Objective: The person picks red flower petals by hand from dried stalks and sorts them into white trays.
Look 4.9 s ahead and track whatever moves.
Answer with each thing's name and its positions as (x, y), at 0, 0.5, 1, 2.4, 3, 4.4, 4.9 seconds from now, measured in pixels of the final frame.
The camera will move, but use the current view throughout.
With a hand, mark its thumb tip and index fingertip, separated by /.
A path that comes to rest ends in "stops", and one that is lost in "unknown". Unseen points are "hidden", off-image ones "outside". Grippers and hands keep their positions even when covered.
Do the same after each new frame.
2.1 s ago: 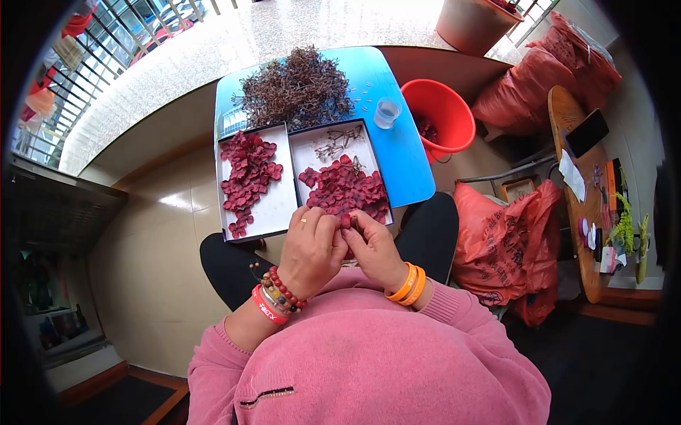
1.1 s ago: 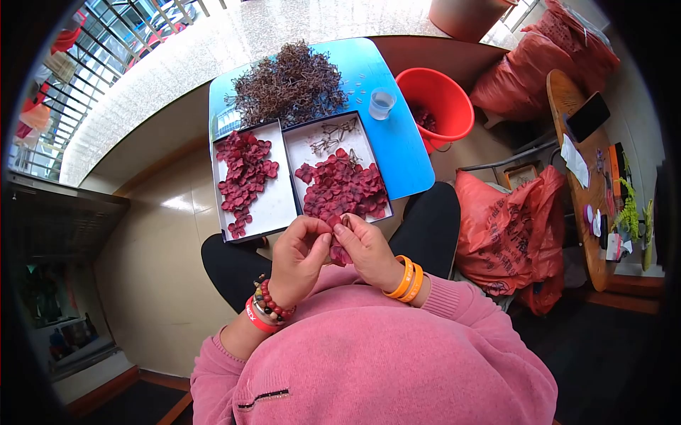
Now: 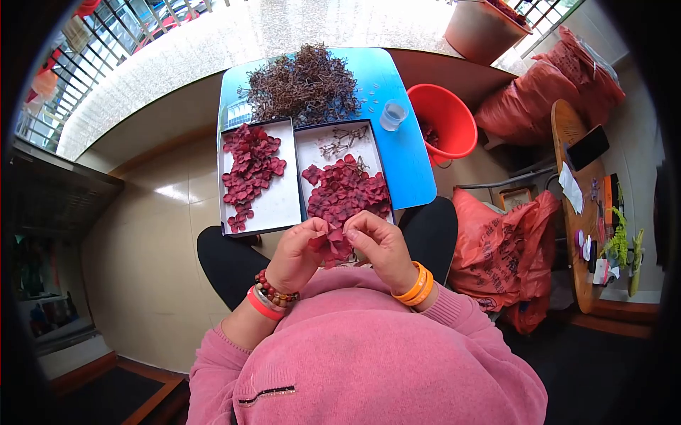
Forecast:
sprig of dark red flower petals: (334, 244) (335, 253) (334, 254) (321, 270) (336, 242) (384, 238) (377, 244)
left hand: (319, 230)/(328, 232) (326, 239)/(330, 230) (313, 247)/(318, 235) (332, 257)/(330, 260) (329, 241)/(332, 244) (326, 198)/(325, 193) (333, 188)/(331, 186)
right hand: (349, 234)/(348, 235) (347, 242)/(350, 242) (346, 242)/(351, 243) (338, 268)/(337, 261) (345, 241)/(347, 240) (378, 219)/(380, 222) (369, 225)/(370, 226)

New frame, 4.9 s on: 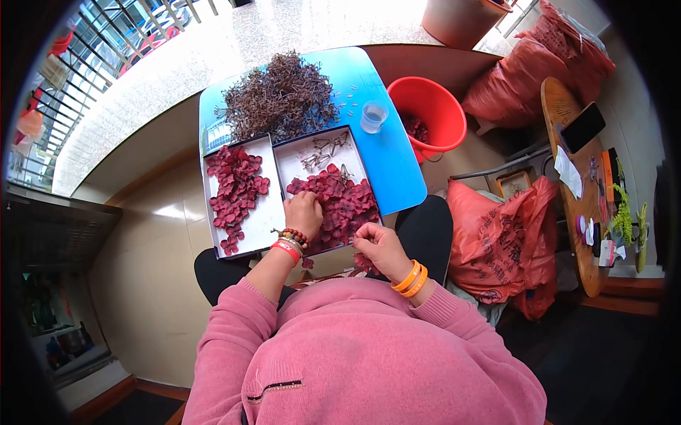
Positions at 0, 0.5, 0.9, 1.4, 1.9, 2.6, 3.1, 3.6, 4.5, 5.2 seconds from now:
sprig of dark red flower petals: (364, 258) (334, 241) (331, 235) (337, 243) (333, 266) (333, 275) (336, 275) (332, 272) (330, 271) (337, 275)
left hand: (318, 202)/(315, 200) (315, 226)/(319, 221) (318, 229)/(320, 224) (319, 241)/(321, 236) (320, 269)/(323, 264) (326, 284)/(324, 282) (327, 289)/(331, 282) (315, 283)/(324, 271) (313, 270)/(317, 257) (324, 252)/(320, 250)
right hand: (353, 240)/(355, 241) (330, 236)/(331, 233) (334, 235)/(339, 235) (332, 239)/(334, 235) (334, 263)/(333, 256) (335, 274)/(332, 267) (334, 274)/(335, 271) (332, 266)/(328, 263) (335, 253)/(332, 255) (331, 246)/(330, 250)

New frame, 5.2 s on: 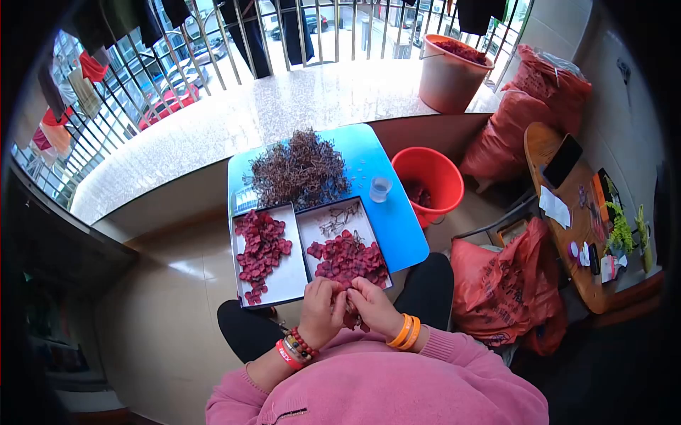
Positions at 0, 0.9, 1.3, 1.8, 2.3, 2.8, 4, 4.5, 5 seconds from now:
sprig of dark red flower petals: (352, 312) (353, 311) (358, 310) (360, 314) (360, 314) (359, 317) (342, 311) (335, 308) (332, 309)
left hand: (342, 294)/(339, 291) (341, 291)/(339, 288) (343, 303)/(345, 292) (348, 295)/(351, 292) (351, 301)/(350, 294) (349, 304)/(349, 296) (314, 303)/(314, 294) (321, 309)/(320, 295) (325, 303)/(328, 296)
right hand: (347, 290)/(346, 294) (349, 288)/(344, 287) (351, 283)/(347, 292) (356, 285)/(352, 291) (360, 291)/(354, 294) (361, 292)/(358, 298) (344, 300)/(341, 291) (342, 301)/(341, 292) (340, 307)/(337, 298)

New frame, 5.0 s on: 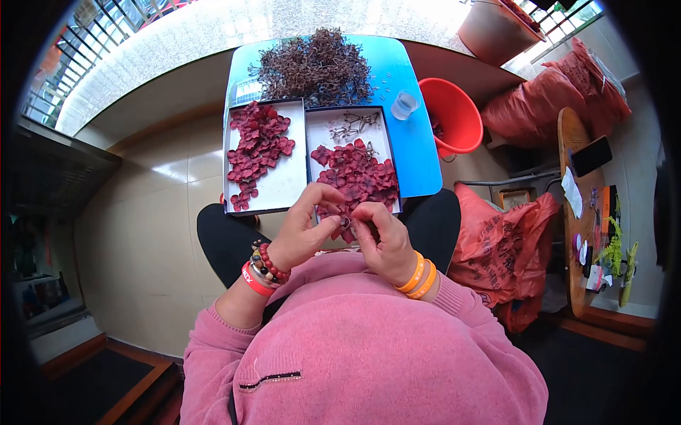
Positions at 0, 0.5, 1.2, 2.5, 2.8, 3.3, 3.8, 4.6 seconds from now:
sprig of dark red flower petals: (347, 227) (349, 224) (352, 224) (369, 225) (362, 233) (362, 234) (367, 233) (376, 209)
left hand: (339, 218)/(345, 210) (339, 227)/(341, 219) (346, 226)/(347, 210) (367, 213)/(366, 220) (363, 221)/(361, 229) (364, 221)/(364, 226) (345, 182)/(345, 176) (366, 198)/(366, 197)
right hand: (356, 226)/(357, 214) (358, 220)/(358, 212) (354, 221)/(353, 218) (376, 219)/(378, 216) (367, 228)/(370, 226) (366, 229)/(367, 230) (373, 228)/(373, 228) (381, 205)/(384, 203)

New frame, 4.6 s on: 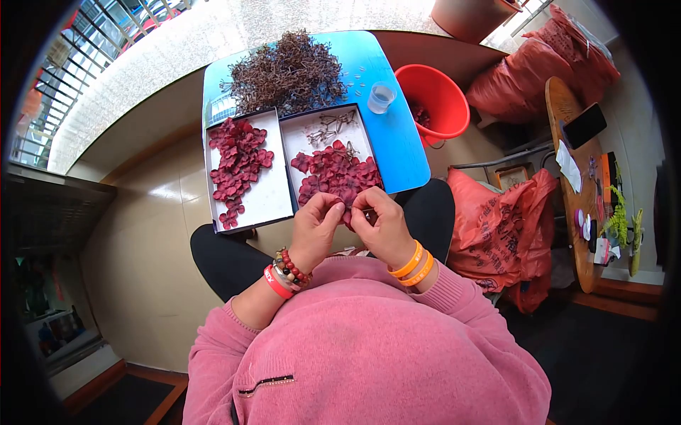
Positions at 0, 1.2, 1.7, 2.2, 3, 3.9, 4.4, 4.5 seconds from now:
sprig of dark red flower petals: (353, 216) (360, 217) (359, 221) (365, 221) (349, 217) (362, 224) (352, 237) (353, 237)
left hand: (342, 205)/(342, 204) (349, 224)/(353, 221) (353, 241)/(362, 233) (351, 240)/(360, 223) (334, 205)/(337, 203) (343, 220)/(343, 214) (345, 234)/(348, 227) (348, 235)/(351, 228)
right hand: (357, 210)/(360, 208) (360, 222)/(363, 218) (363, 223)/(366, 217) (359, 220)/(358, 211) (353, 218)/(356, 216) (354, 219)/(360, 217) (349, 221)/(349, 217) (352, 224)/(352, 221)

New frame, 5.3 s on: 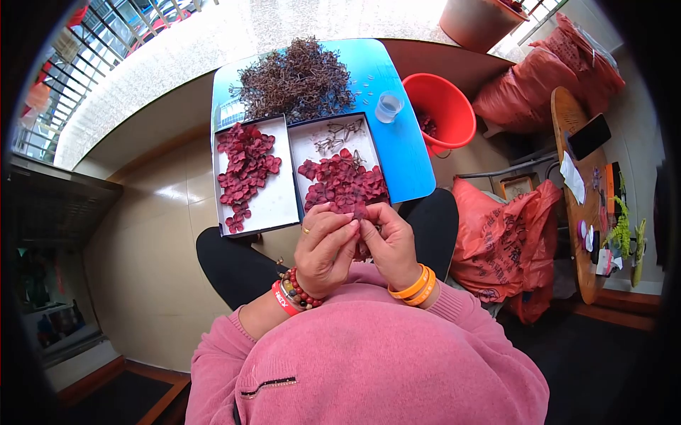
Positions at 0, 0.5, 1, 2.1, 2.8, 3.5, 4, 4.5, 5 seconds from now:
sprig of dark red flower petals: (361, 234) (365, 245) (363, 236) (362, 237) (364, 245) (370, 246) (362, 248) (356, 242) (348, 242)
left hand: (353, 235)/(357, 228) (356, 236)/(359, 227) (354, 237)/(359, 228) (350, 222)/(348, 219) (349, 224)/(346, 222) (355, 231)/(358, 224) (351, 236)/(351, 231) (350, 238)/(345, 232) (343, 231)/(336, 222)

